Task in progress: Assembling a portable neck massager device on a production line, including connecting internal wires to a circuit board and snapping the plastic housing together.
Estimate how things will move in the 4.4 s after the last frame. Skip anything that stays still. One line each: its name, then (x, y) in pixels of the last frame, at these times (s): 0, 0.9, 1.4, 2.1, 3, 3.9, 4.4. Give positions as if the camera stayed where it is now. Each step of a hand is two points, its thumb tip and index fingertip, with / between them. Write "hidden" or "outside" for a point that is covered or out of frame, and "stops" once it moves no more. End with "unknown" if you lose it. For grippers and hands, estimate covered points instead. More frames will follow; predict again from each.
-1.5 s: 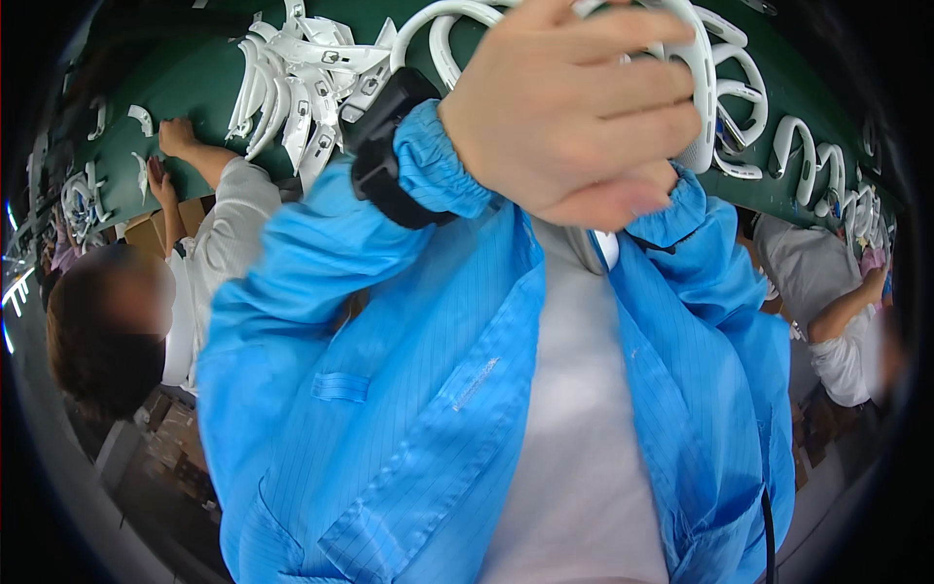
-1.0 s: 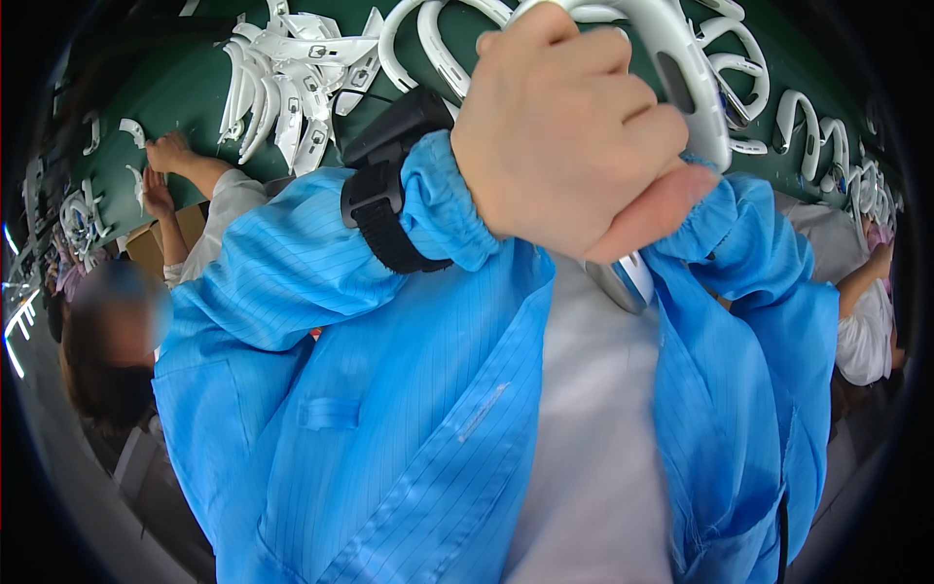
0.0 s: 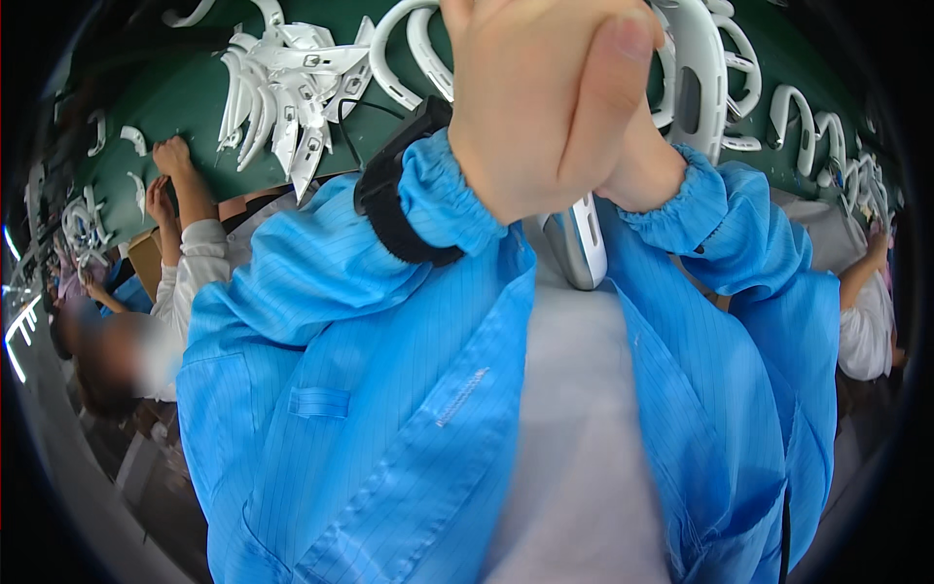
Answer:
white U-shaped neck massager: (649, 58) (637, 27) (646, 47) (654, 35) (635, 33) (581, 1) (631, 37)
left hand: (636, 59)/(622, 42) (562, 32)/(586, 0) (571, 10)/outside (508, 15)/(568, 44) (500, 35)/(543, 50) (521, 81)/(491, 9) outside
right hand: (532, 60)/(503, 57) outside (621, 11)/outside (599, 39)/(561, 54) (568, 42)/(540, 33) (677, 69)/(667, 35) outside

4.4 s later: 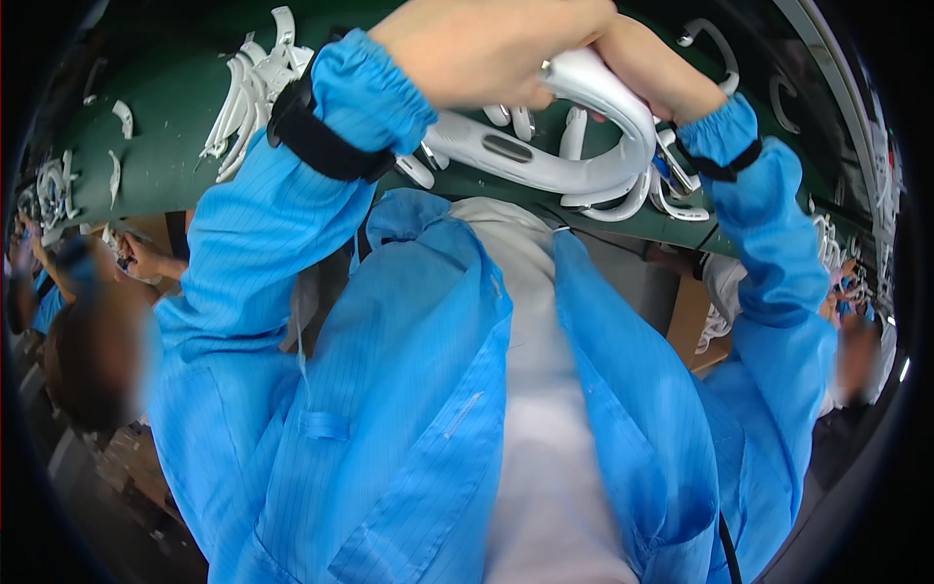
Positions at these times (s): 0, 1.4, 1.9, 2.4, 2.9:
white U-shaped neck massager: (620, 124) (554, 118) (484, 208) (467, 61) (495, 84)
left hand: (561, 73)/(552, 40) (576, 102)/(562, 134) (541, 267)/(507, 236) (400, 50)/(402, 49) (508, 97)/(496, 79)
right hand: outside/(502, 15) (591, 112)/(570, 105) (548, 260)/(515, 227) (463, 203)/(467, 157) (499, 153)/(471, 128)

